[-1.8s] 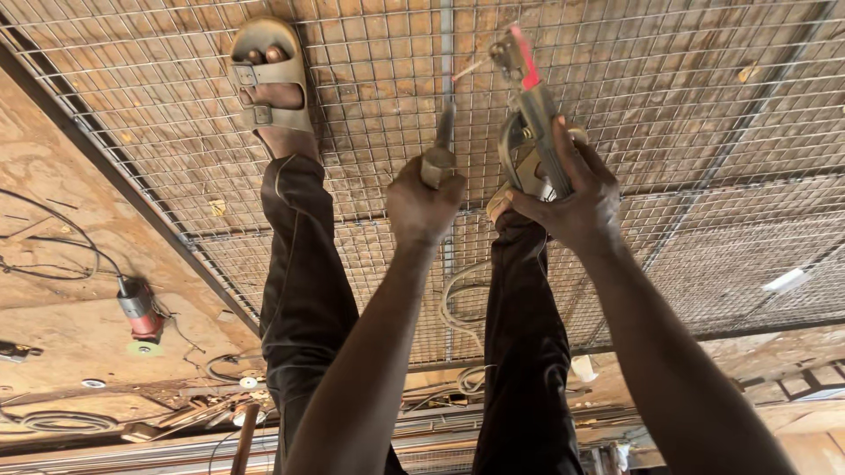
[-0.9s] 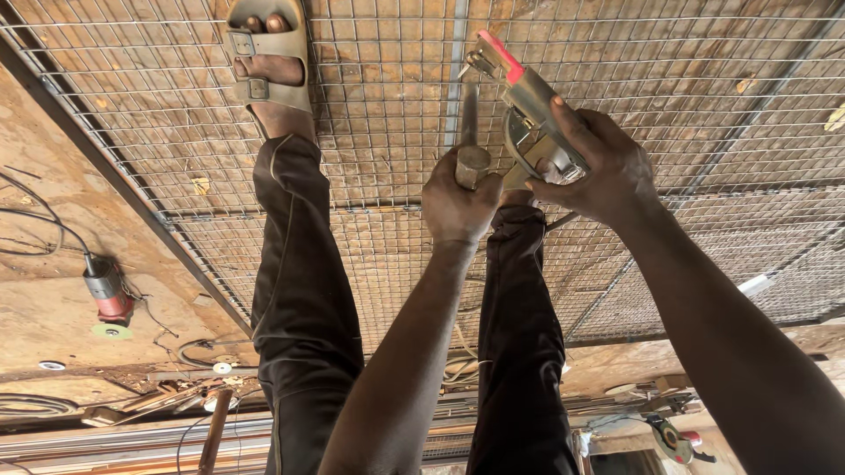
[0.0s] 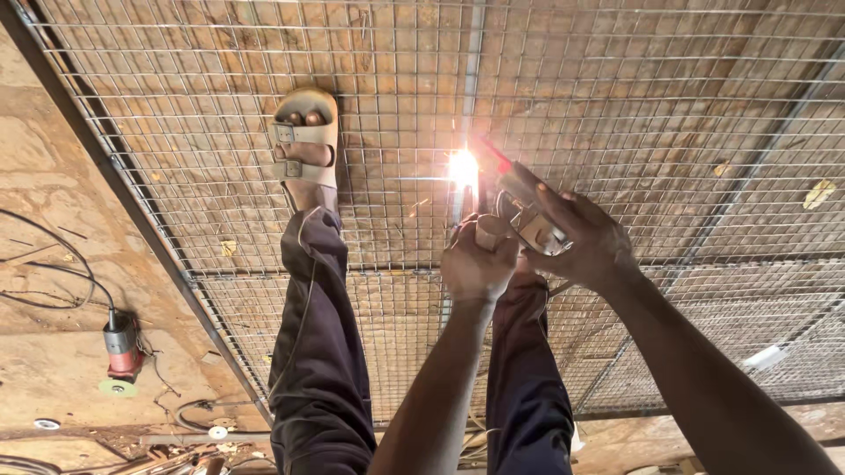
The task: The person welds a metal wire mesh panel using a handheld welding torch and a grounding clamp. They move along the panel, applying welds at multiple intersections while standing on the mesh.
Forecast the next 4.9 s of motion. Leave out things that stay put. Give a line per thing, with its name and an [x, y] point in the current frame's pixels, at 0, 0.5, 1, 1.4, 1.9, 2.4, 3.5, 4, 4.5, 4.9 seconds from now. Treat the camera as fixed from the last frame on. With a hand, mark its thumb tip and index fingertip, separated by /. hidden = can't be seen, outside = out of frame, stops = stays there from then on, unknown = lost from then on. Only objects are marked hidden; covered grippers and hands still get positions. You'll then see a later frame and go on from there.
red and black welding electrode holder: [526, 191] [521, 192] [517, 196] [516, 190] [570, 74] [541, 87] stops
steel chisel: [486, 222] [488, 221] [489, 217] [490, 216] [508, 163] [509, 144] [508, 141] stops
left hand: [504, 239]/[487, 223] [509, 235]/[491, 235] [506, 234]/[490, 228] [510, 236]/[493, 233] [529, 198]/[501, 162] [534, 179]/[493, 144] [538, 171]/[502, 152] [535, 163]/[506, 144] [540, 165]/[509, 159] [544, 164]/[515, 159]
right hand: [525, 261]/[543, 183] [526, 260]/[543, 185] [527, 263]/[534, 193] [527, 260]/[536, 189] [560, 174]/[597, 74] [551, 184]/[564, 83] stops

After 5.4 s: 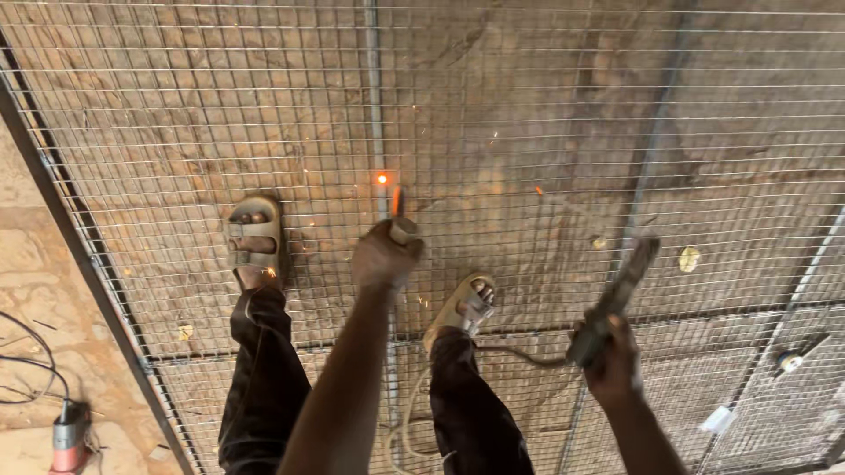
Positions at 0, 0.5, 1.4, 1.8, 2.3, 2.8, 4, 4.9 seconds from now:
red and black welding electrode holder: [614, 301] [665, 443] outside outside outside [370, 5] stops
steel chisel: [401, 219] [399, 215] [398, 168] [379, 72] stops
left hand: [413, 238]/[402, 229] [415, 233]/[398, 233] [425, 181]/[390, 166] [402, 65]/[388, 85] [394, 62]/[395, 85] [394, 54]/[396, 83] [398, 52]/[398, 80] [393, 52]/[393, 77]
right hand: [614, 311]/[592, 306] [704, 428]/[670, 417] outside outside [442, 30]/outside [435, 41]/outside stops

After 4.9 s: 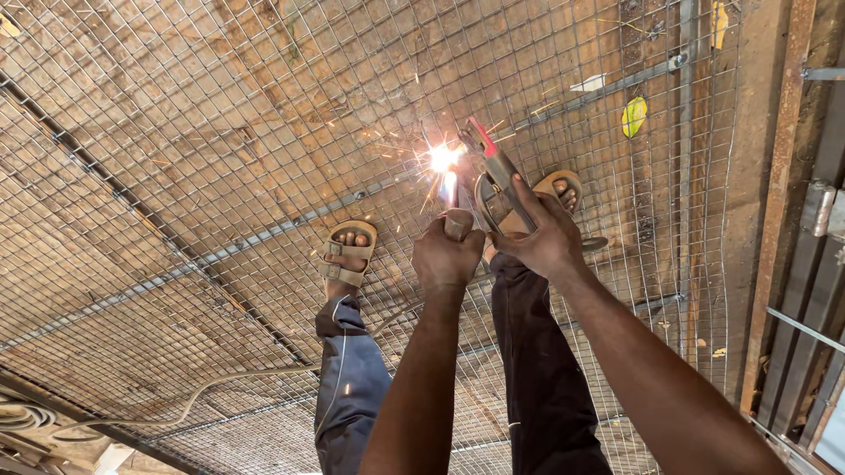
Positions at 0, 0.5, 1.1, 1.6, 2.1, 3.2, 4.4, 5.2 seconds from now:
red and black welding electrode holder: [503, 174] [499, 177] [654, 148] [624, 141] [621, 139] [624, 133] [751, 103] [797, 250]
steel chisel: [456, 211] [462, 210] [551, 186] [570, 176] [574, 175] [574, 174] [675, 135] [710, 114]
left hand: [475, 229]/[455, 221] [481, 231]/[459, 222] [573, 214]/[542, 188] [593, 203]/[556, 175] [602, 200]/[567, 190] [601, 196]/[566, 179] [700, 162]/[659, 140] [732, 133]/[688, 129]
right hand: [494, 239]/[519, 174] [496, 243]/[520, 181] [611, 214]/[678, 152] [594, 215]/[650, 143] [596, 209]/[645, 138] [598, 202]/[649, 135] [693, 174]/[782, 105] [739, 278]/[797, 265]

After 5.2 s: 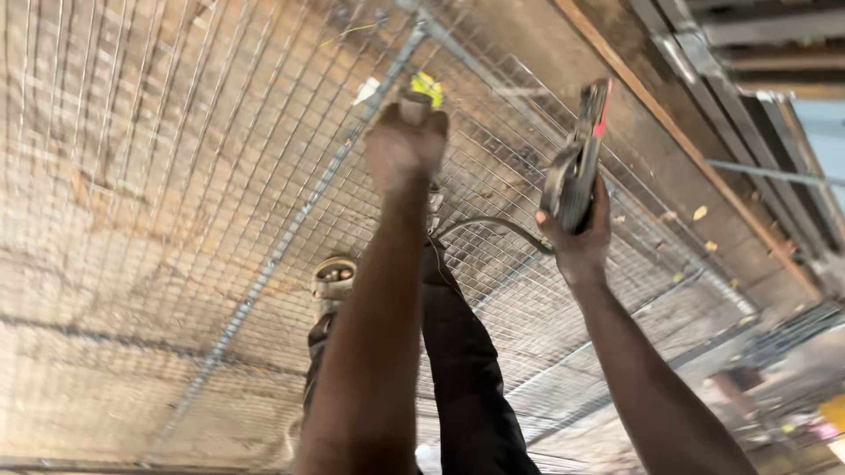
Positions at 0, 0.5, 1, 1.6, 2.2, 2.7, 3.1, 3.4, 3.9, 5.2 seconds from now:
red and black welding electrode holder: [581, 161] [499, 433] outside outside outside [393, 449] [404, 430] [406, 426] [407, 426] [401, 420]
steel chisel: [413, 106] [410, 178] [329, 265] [438, 384] [421, 416] stops
left hand: [435, 115]/[411, 122] [418, 217]/[398, 189] [331, 297]/[309, 262] [432, 398]/[434, 377] [415, 425]/[414, 413] [417, 416]/[411, 405] [418, 425]/[413, 415] stops
right hand: [538, 215]/[595, 169] [464, 457]/[499, 452] outside outside outside [378, 451]/[387, 454] [390, 437]/[395, 433] [392, 434]/[396, 429] [394, 434]/[398, 429] [388, 425]/[395, 423]

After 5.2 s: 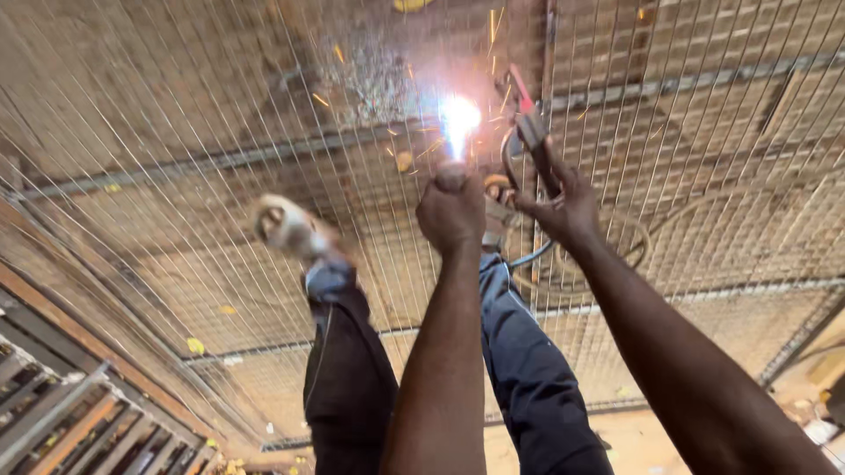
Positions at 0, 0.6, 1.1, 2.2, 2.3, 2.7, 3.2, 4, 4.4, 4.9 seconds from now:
red and black welding electrode holder: [532, 135] [501, 161] [456, 155] [445, 155] [445, 157] [441, 155] [437, 163] [415, 147] [378, 163] [365, 177]
steel chisel: [453, 166] [405, 196] [376, 184] [386, 186] [389, 186] [384, 181] [378, 184] [357, 204] [293, 211] [289, 202]
left hand: [465, 172]/[455, 182] [420, 215]/[412, 212] [391, 202]/[386, 207] [403, 188]/[398, 199] [407, 192]/[404, 207] [403, 187]/[394, 199] [391, 187]/[388, 199] [368, 216]/[362, 208] [303, 224]/[303, 218] [299, 213]/[304, 214]
right hand: [515, 198]/[548, 138] [472, 227]/[524, 170] [436, 223]/[479, 163] [431, 222]/[470, 160] [430, 221]/[469, 159] [429, 224]/[463, 160] [430, 230]/[458, 171] [385, 211]/[439, 144] [362, 234]/[406, 170] [349, 241]/[387, 180]

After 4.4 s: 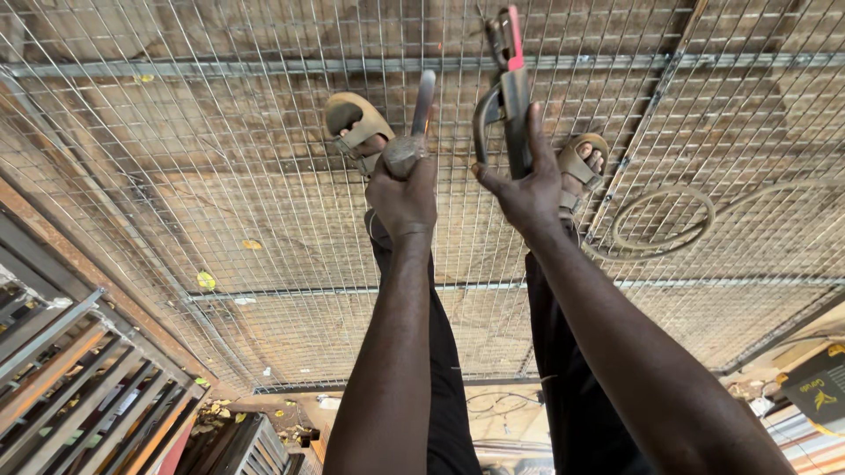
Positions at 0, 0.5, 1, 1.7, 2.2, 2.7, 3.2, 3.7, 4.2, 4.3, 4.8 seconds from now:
red and black welding electrode holder: [514, 95] [489, 110] [470, 107] [468, 112] [465, 114] [465, 124] [468, 53] [376, 103] stops
steel chisel: [411, 137] [406, 126] [415, 124] [414, 135] [413, 135] [406, 146] [336, 143] [263, 142] [267, 138] [268, 135] [273, 135]
left hand: [424, 155]/[417, 148] [420, 141]/[417, 144] [434, 142]/[424, 144] [436, 150]/[421, 153] [436, 151]/[420, 154] [436, 148]/[418, 144] [349, 168]/[342, 151] [272, 153]/[274, 152] [275, 150]/[277, 143] [279, 148]/[283, 145] [286, 146]/[283, 145]
right hand: [476, 176]/[541, 109] [455, 182]/[512, 117] [449, 184]/[496, 113] [446, 186]/[493, 117] [444, 185]/[491, 117] [450, 186]/[498, 118] [422, 142]/[488, 73] [379, 182]/[403, 100] [380, 180]/[393, 98] [380, 182]/[395, 100] [381, 184]/[396, 104]

